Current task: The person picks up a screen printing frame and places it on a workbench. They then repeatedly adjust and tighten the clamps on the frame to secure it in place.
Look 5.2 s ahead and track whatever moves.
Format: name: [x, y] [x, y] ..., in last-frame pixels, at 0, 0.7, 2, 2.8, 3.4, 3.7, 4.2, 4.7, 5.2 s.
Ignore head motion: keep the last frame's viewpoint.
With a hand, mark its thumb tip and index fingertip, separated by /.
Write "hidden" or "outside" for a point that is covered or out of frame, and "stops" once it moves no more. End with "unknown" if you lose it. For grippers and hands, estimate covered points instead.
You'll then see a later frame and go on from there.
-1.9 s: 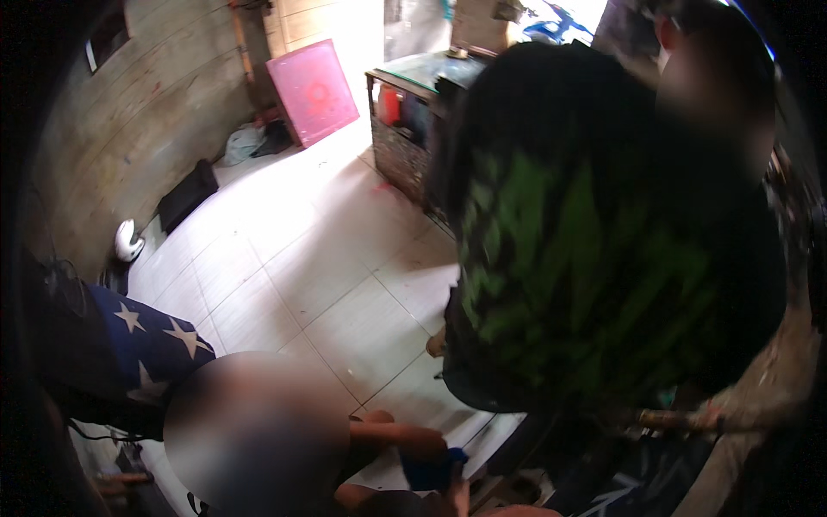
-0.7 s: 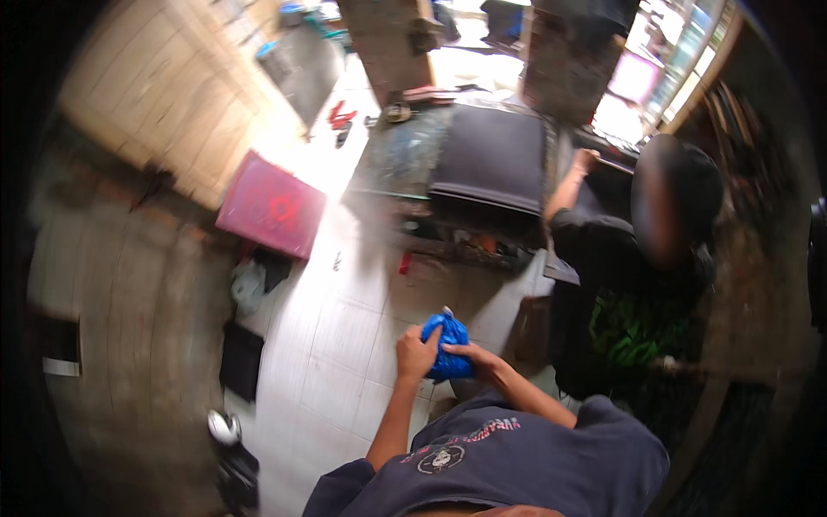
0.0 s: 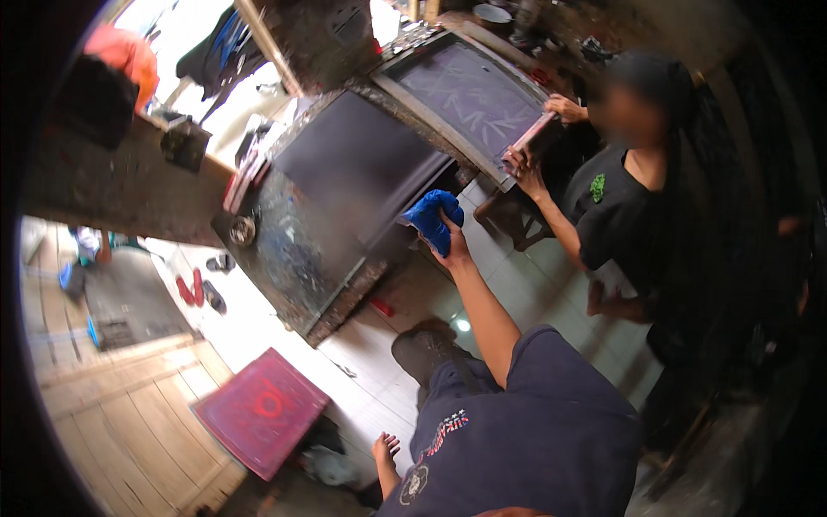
large blue ink bag: [433, 220] [379, 243] [385, 396] outside [610, 476] [667, 421] [681, 324] [650, 267] [645, 265]
left hand: [381, 432]/[388, 433] [290, 390]/[294, 391] [356, 390]/[359, 382] outside [641, 473]/[622, 474] [688, 410]/[677, 410] [681, 318]/[673, 323] [666, 315]/[659, 320] [664, 308]/[660, 313]
right hand: [442, 210]/[430, 209] [406, 231]/[381, 224] [400, 425]/[403, 387] outside [626, 469]/[617, 469] [682, 414]/[676, 416] [686, 318]/[680, 314] [658, 259]/[661, 255] [652, 258]/[653, 256]

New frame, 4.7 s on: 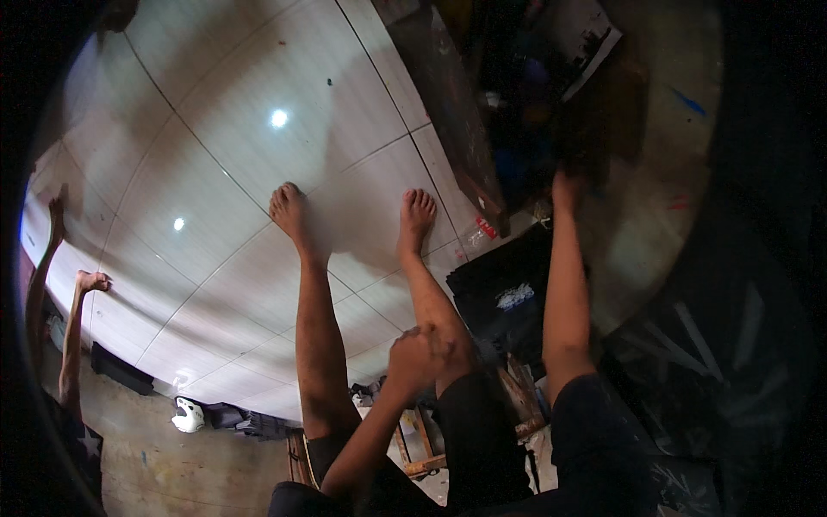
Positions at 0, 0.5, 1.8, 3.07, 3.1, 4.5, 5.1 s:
left hand: [451, 336]/[432, 328] [452, 325]/[439, 319] outside unknown
right hand: [559, 161]/[573, 160] [550, 148]/[557, 148] outside unknown

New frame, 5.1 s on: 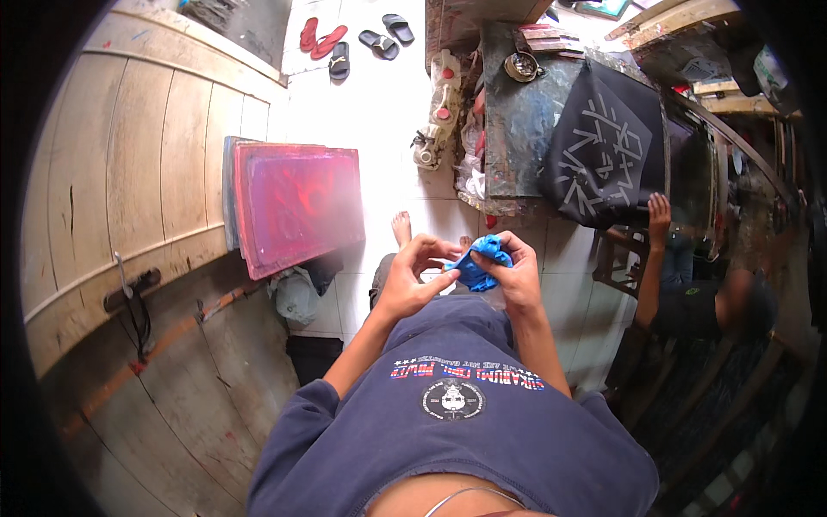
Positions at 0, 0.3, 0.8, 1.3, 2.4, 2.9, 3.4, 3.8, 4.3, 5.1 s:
small crumpled blue ink bag with clear knotted end: [479, 264] [431, 246] [341, 221] [316, 172] outside outside hidden hidden hidden outside
left hand: [455, 264]/[449, 254] [421, 238]/[426, 234] [339, 202]/[357, 203] [318, 172]/[333, 172] outside outside unknown
right hand: [473, 254]/[485, 245] [437, 239]/[441, 220] [371, 201]/[369, 193] [336, 147]/[340, 159] outside outside unknown

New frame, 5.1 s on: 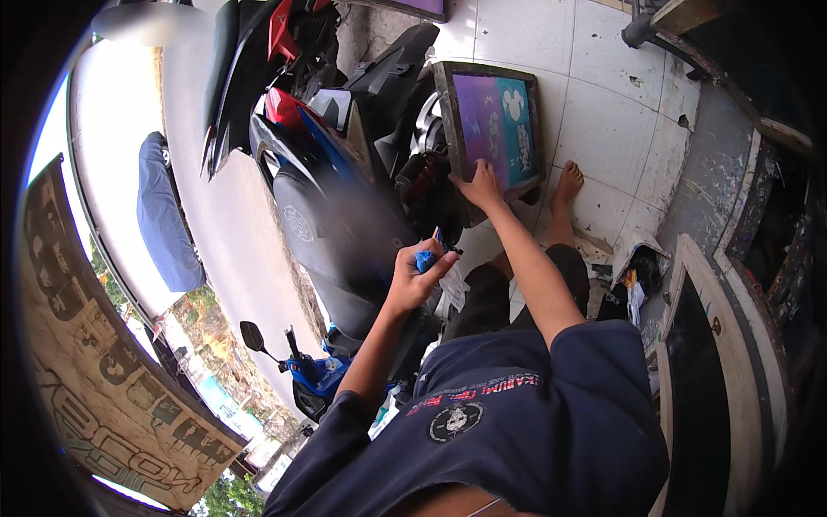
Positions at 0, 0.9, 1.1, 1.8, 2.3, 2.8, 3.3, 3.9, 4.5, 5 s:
small crumpled blue ink bag with clear knotted end: [429, 260] [461, 277] [474, 255] hidden hidden hidden hidden hidden hidden hidden
teal and purple screen printing frame: [494, 128] [536, 114] [556, 100] outside hidden hidden hidden hidden hidden hidden
left hand: [453, 255]/[436, 269] [486, 272]/[471, 278] [492, 262]/[496, 252] outside unknown
right hand: [456, 178]/[481, 163] [531, 157]/[550, 156] [559, 152]/[578, 152] outside unknown

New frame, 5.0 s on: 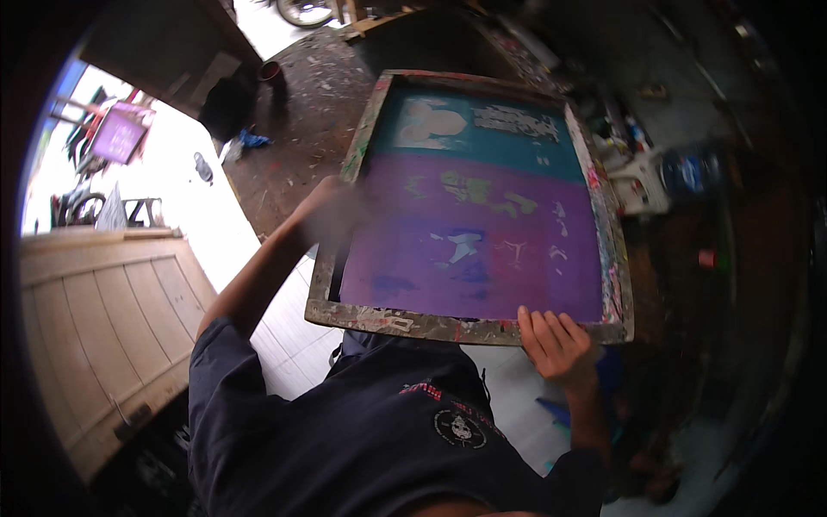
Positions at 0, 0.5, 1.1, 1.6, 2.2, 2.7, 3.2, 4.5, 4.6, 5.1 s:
teal and purple screen printing frame: [472, 207] [431, 85] [409, 90] [428, 95] [420, 90] [418, 92] [416, 81] [412, 82] [411, 82] [421, 77]
brown stool: [495, 189] [495, 189] [495, 189] [495, 189] [495, 189] [515, 191] hidden hidden hidden hidden
left hand: [367, 201]/[368, 196] [390, 180]/[379, 174] [335, 221]/[339, 208] [381, 192]/[377, 196] [392, 176]/[398, 185] [507, 185]/[488, 173] [475, 170]/[457, 162] [455, 155]/[451, 153] [421, 146]/[417, 144] [373, 147]/[351, 146]
right hand: [536, 327]/[525, 308] [564, 158]/[554, 144] [532, 95]/[528, 89] [512, 85]/[514, 85] [494, 74]/[497, 75] [492, 65]/[494, 66] [487, 63]/[490, 64] [480, 60]/[490, 56] stops

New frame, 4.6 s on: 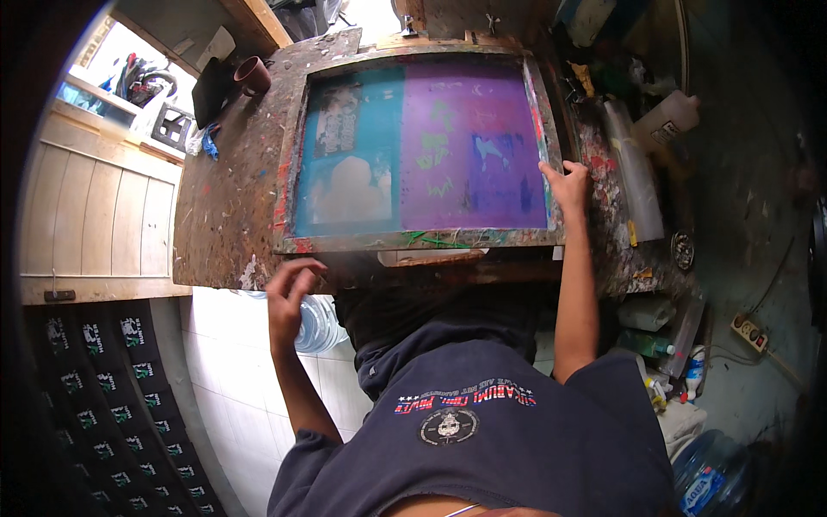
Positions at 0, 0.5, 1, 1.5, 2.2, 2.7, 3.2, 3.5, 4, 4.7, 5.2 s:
teal and purple screen printing frame: [419, 151] [418, 152] [421, 141] [418, 149] [423, 149] [423, 146] [431, 181] [433, 175] [423, 159] [415, 147] [422, 141]
left hand: [311, 276]/[315, 266] [291, 228]/[277, 210] [284, 242]/[273, 225] [274, 251]/[265, 237] [276, 251]/[266, 234] [272, 255]/[262, 236] [271, 255]/[263, 238] [273, 256]/[265, 237] [278, 247]/[271, 227] [287, 236]/[275, 214] [282, 234]/[270, 212]
right hand: [540, 164]/[565, 163] [543, 165]/[561, 166] [551, 173]/[568, 170] [553, 176]/[570, 173] [552, 178]/[566, 173] [548, 171]/[563, 148] [545, 166]/[542, 138] [525, 176]/[515, 149] [495, 119]/[488, 102] [548, 210]/[570, 181] [541, 206]/[562, 180]

